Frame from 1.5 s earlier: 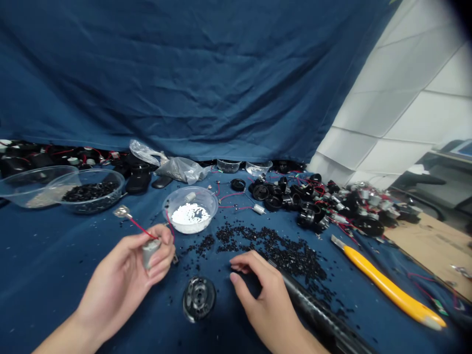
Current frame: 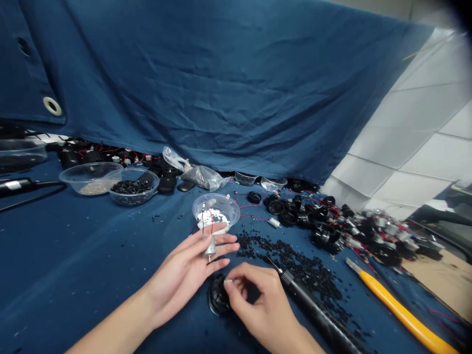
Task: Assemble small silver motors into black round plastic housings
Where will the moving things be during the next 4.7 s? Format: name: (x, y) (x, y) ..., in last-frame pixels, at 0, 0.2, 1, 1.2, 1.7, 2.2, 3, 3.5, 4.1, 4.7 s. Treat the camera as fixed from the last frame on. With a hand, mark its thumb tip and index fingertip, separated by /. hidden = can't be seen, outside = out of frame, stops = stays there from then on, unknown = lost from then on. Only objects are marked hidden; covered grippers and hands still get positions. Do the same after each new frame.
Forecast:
small silver motor with red and black wires: (210, 246) (216, 252) (219, 253) (217, 252) (220, 257) (220, 256) (227, 265) (220, 259) (222, 256) (226, 266)
tiny white plastic gear: hidden hidden (236, 290) (233, 286) (231, 283) (239, 278) (229, 290) (235, 284) (231, 289) (229, 285)
left hand: (214, 234)/(223, 225) (222, 238)/(231, 231) (224, 238)/(233, 235) (220, 238)/(231, 235) (227, 243)/(234, 239) (224, 241)/(234, 238) (237, 247)/(241, 247) (225, 239)/(237, 240) (226, 239)/(237, 237) (235, 250)/(245, 246)
right hand: (227, 284)/(226, 295) (225, 300)/(218, 303) (223, 297)/(225, 297) (222, 293)/(222, 292) (232, 281)/(216, 285) (237, 273)/(224, 281) (225, 295)/(224, 294) (232, 285)/(227, 287) (226, 295)/(222, 290) (232, 283)/(227, 288)

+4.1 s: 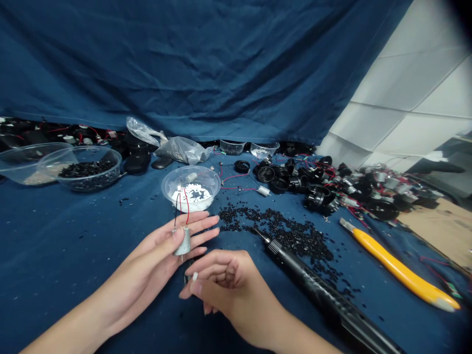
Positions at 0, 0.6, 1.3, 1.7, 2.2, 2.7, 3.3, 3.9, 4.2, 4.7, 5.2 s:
small silver motor with red and black wires: (183, 241) (187, 253) (189, 255) (191, 256) (192, 259) (190, 257) (190, 255) (192, 254) (192, 252) (188, 254) (189, 254)
tiny white plastic gear: (195, 277) (193, 273) (193, 276) (193, 281) (194, 284) hidden hidden hidden hidden (202, 269) (202, 270)
left hand: (187, 220)/(206, 215) (196, 232)/(215, 224) (198, 235)/(212, 221) (202, 239)/(215, 224) (203, 245)/(217, 230) (201, 247)/(211, 223) (205, 252)/(213, 224) (202, 243)/(214, 235) (205, 245)/(212, 241) (206, 253)/(201, 254) (198, 239)/(199, 256)
right hand: (186, 286)/(185, 280) (193, 272)/(193, 275) (192, 286)/(195, 280) (189, 293)/(193, 285) (189, 292)/(190, 286) (199, 268)/(194, 291) (202, 264)/(197, 283) (195, 273)/(189, 292) (195, 268)/(191, 289) (193, 276)/(190, 290) (200, 268)/(189, 286)

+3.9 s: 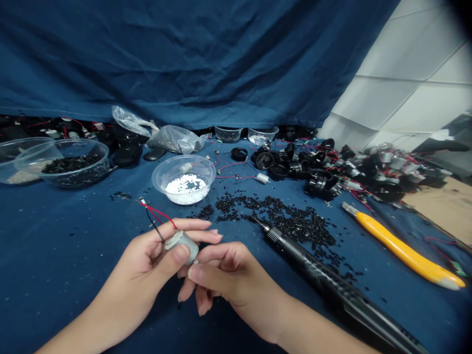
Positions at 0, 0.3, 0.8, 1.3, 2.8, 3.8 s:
small silver motor with red and black wires: (183, 248) (183, 246) (179, 248) (179, 248) (162, 229) (236, 242)
left hand: (193, 236)/(207, 227) (197, 238)/(206, 233) (199, 246)/(194, 247) (187, 232)/(193, 249) (174, 224)/(174, 226) (236, 246)/(238, 229)
right hand: (185, 269)/(181, 288) (185, 264)/(183, 284) (183, 272)/(182, 285) (190, 263)/(180, 281) (244, 220)/(241, 228) (237, 247)/(232, 251)

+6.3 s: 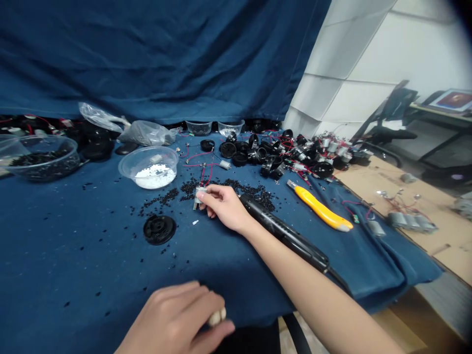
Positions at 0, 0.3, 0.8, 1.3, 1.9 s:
small silver motor with red and black wires: (200, 198) (201, 193) (208, 187) (198, 196) (194, 206)
beige wireless earbud: (217, 317) (221, 287) stops
left hand: (223, 315)/(223, 316) (220, 270)/(219, 254) (198, 227)/(196, 232) (191, 233)/(187, 242) (186, 223)/(186, 232)
right hand: (195, 194)/(201, 203) (197, 191)/(202, 200) (203, 183)/(208, 193) (194, 194)/(199, 204) (188, 207)/(197, 209)

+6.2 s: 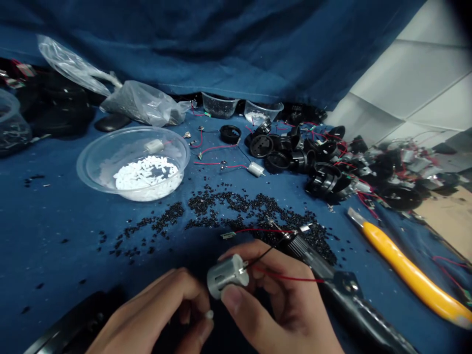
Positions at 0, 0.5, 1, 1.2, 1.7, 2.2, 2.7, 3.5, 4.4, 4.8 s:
small silver motor with red and black wires: (227, 276) (222, 283) (216, 287) (216, 287) (210, 295) (207, 300) (211, 304) (208, 300) (213, 297) (210, 303)
right hand: (224, 291)/(223, 276) (223, 298)/(216, 283) (218, 315)/(206, 297) (216, 314)/(202, 294) (212, 325)/(198, 317) (198, 329)/(193, 298) (207, 328)/(199, 314) (197, 328)/(191, 302) (201, 323)/(198, 299) (195, 327)/(191, 303)

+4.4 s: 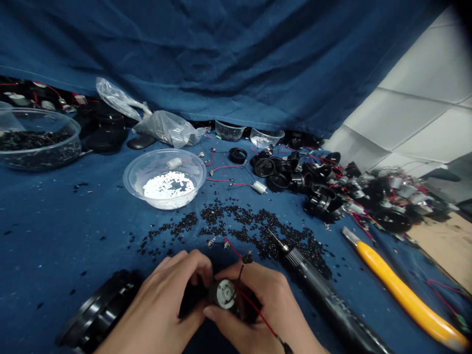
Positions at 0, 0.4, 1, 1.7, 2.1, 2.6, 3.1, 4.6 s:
small silver motor with red and black wires: (223, 294) (222, 297) (221, 293) (213, 298) (215, 296) (219, 297) (226, 288) (228, 268)
left hand: (195, 296)/(208, 290) (196, 293)/(213, 259) (196, 296)/(219, 273) (199, 295)/(216, 288) (198, 297)/(216, 290) (201, 298)/(218, 295) (201, 297)/(224, 273) (205, 304)/(233, 291)
right hand: (213, 315)/(210, 295) (209, 315)/(207, 295) (205, 310)/(203, 289) (208, 311)/(204, 309) (205, 306)/(208, 309) (206, 311)/(214, 314) (214, 300)/(217, 295) (221, 274)/(224, 276)

